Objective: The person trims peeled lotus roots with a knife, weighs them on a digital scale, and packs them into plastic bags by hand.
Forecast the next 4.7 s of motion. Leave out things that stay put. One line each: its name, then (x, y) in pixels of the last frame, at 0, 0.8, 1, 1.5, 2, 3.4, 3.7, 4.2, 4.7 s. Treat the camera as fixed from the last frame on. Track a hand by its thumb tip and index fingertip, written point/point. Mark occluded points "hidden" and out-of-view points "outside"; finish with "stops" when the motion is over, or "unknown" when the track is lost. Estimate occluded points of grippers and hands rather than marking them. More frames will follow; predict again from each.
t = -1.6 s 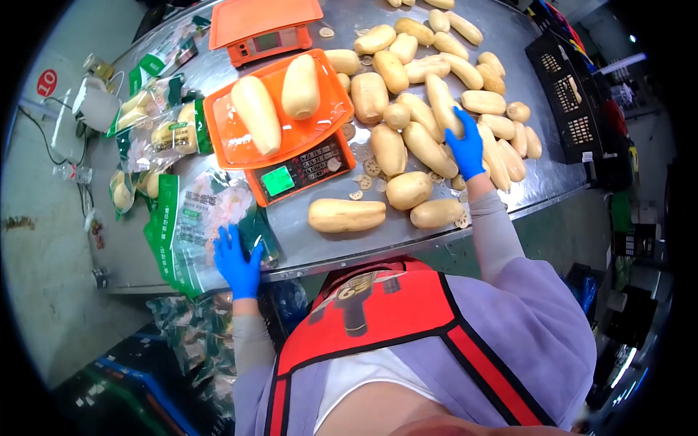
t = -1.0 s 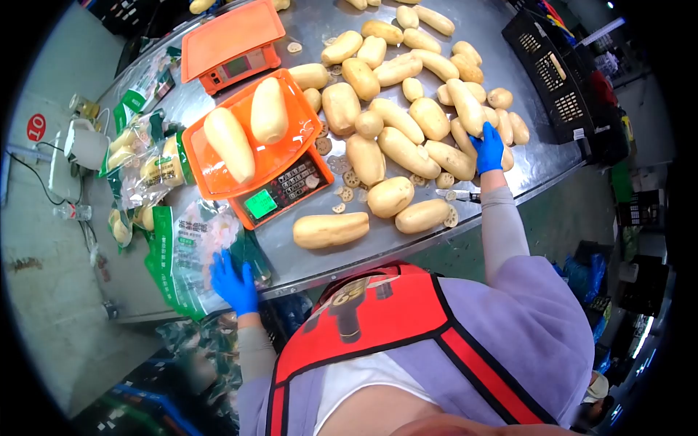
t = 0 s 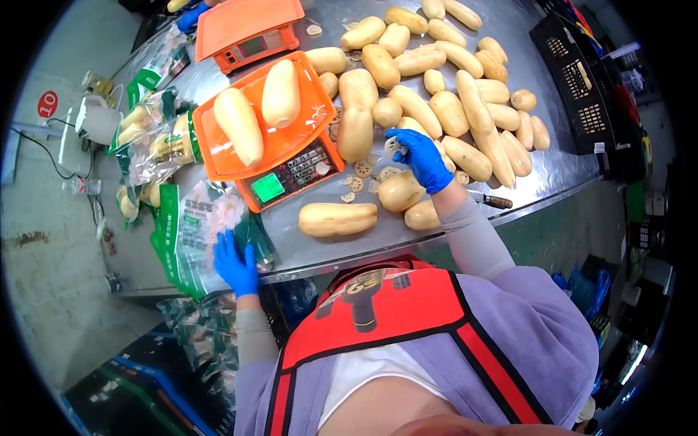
plump oval lotus root: (354, 134) (351, 134) (368, 114) (283, 89) (276, 92) stops
large tapered lotus root: (238, 125) (238, 125) (238, 125) (210, 136) (338, 223) (373, 167) (350, 180) stops
pale cylindrical lotus root: (280, 94) (280, 94) (280, 94) (280, 94) (280, 94) (280, 94) (280, 94) (226, 133) (228, 191)
left hand: (250, 247)/(228, 232) (266, 216)/(235, 198) (260, 186)/(220, 168) (230, 153)/(198, 145) (342, 244)/(329, 199) (224, 232)/(204, 226) (255, 246)/(229, 233) (221, 256)/(223, 252) (224, 237)/(221, 239)
right hand: (399, 138)/(389, 135) (352, 151)/(364, 119) (381, 118)/(374, 114) (285, 106)/(306, 75) (365, 224)/(319, 199) (376, 157)/(359, 129) (302, 129)/(267, 114) (226, 165)/(206, 124) (218, 207)/(214, 188)

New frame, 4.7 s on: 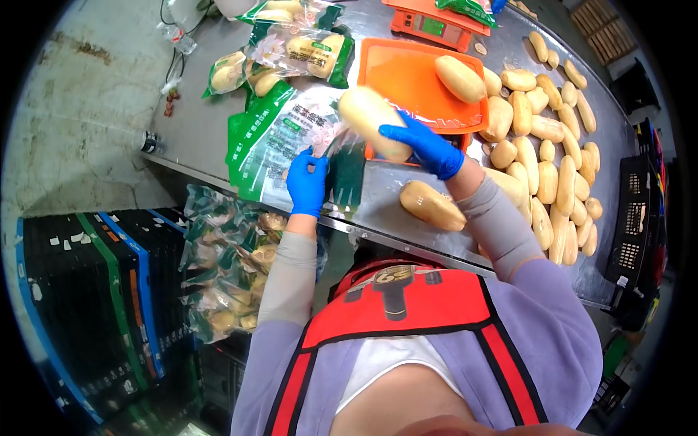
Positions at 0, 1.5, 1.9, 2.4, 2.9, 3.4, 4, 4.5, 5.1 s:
plump oval lotus root: (459, 80) (459, 80) (459, 80) (459, 80) (459, 80) (459, 80) (459, 78) (428, 192) (340, 176)
pale cylindrical lotus root: (374, 123) (365, 155) (357, 161) (359, 156) (336, 149) (314, 138) stops
green and clear printed plastic bag: (305, 147) (304, 150) (299, 152) (306, 120) (341, 152) (326, 156) (318, 155) (320, 156) (308, 157)
left hand: (322, 161)/(318, 161) (394, 225)/(397, 201) (328, 165)/(325, 163) (369, 175)/(364, 169) (409, 210)/(408, 202) (298, 169)/(298, 172) (290, 157)/(293, 156) (322, 172)/(337, 192) (331, 200)/(338, 208)
right hand: (386, 128)/(372, 111) (384, 142)/(363, 153) (377, 160)/(359, 157) (372, 176)/(373, 155) (356, 174)/(346, 158) (337, 166)/(325, 156) (468, 103)/(473, 73) (448, 191)/(434, 181) (352, 189)/(348, 182)

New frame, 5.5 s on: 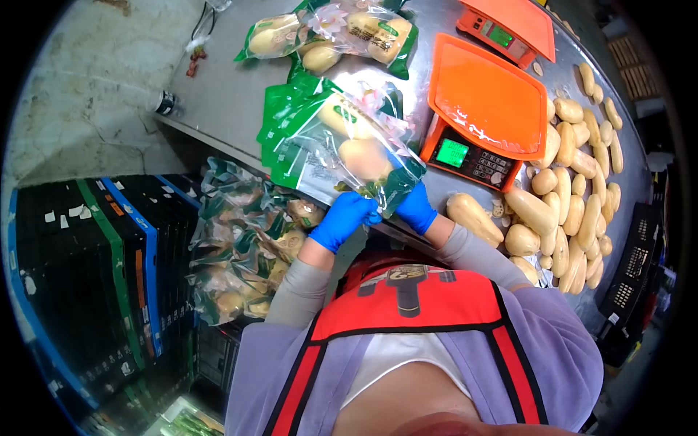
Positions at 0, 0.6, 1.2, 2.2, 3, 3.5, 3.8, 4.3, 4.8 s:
plump oval lotus root: (365, 159) (313, 150) (308, 142) (216, 352) hidden hidden hidden hidden hidden
pale cylindrical lotus root: (345, 119) (322, 120) (332, 108) (207, 337) hidden hidden hidden hidden hidden
green and clear printed plastic bag: (351, 147) (328, 142) (325, 146) (204, 349) (272, 241) hidden hidden hidden hidden
stout yellowish lotus root: (565, 144) (565, 144) (565, 144) (565, 144) (565, 144) (565, 144) (565, 141) (581, 147) (527, 111)
left hand: (373, 203)/(379, 210) (367, 199)/(372, 205) (329, 212)/(330, 211) (200, 361)/(201, 358) (237, 287)/(222, 287) (362, 172)/(351, 152) (379, 177)/(370, 157) stops
right hand: (380, 187)/(379, 170) (339, 171)/(334, 157) (401, 154)/(379, 153) (268, 244)/(260, 239) (395, 218)/(387, 206) (567, 186)/(568, 177) (564, 145)/(579, 145) (584, 153)/(575, 147) (527, 132)/(549, 104)

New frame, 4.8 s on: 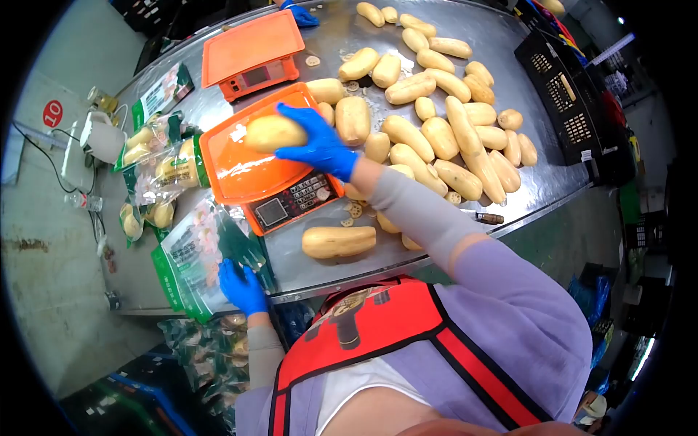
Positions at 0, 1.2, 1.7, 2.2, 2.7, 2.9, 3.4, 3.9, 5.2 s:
long slender lotus root: (461, 125) (461, 125) (461, 125) (461, 125) (461, 124) (459, 119) (437, 93) (444, 96) (444, 96)
large tapered lotus root: (387, 180) (387, 180) (376, 183) (412, 121) (420, 115) stops
stout yellowish lotus root: (275, 134) (250, 144) stops
short pale lotus root: (434, 61) (434, 61) (434, 61) (434, 61) (434, 61) (434, 61) (434, 61) (430, 59) (275, 100)
right hand: (279, 154)/(281, 109) (416, 156)/(419, 142) (384, 196)/(373, 166) (412, 122)/(424, 107) (464, 147)/(481, 125) (460, 143)/(477, 120) (447, 91)/(447, 87) (424, 48)/(432, 40) (280, 112)/(279, 85)

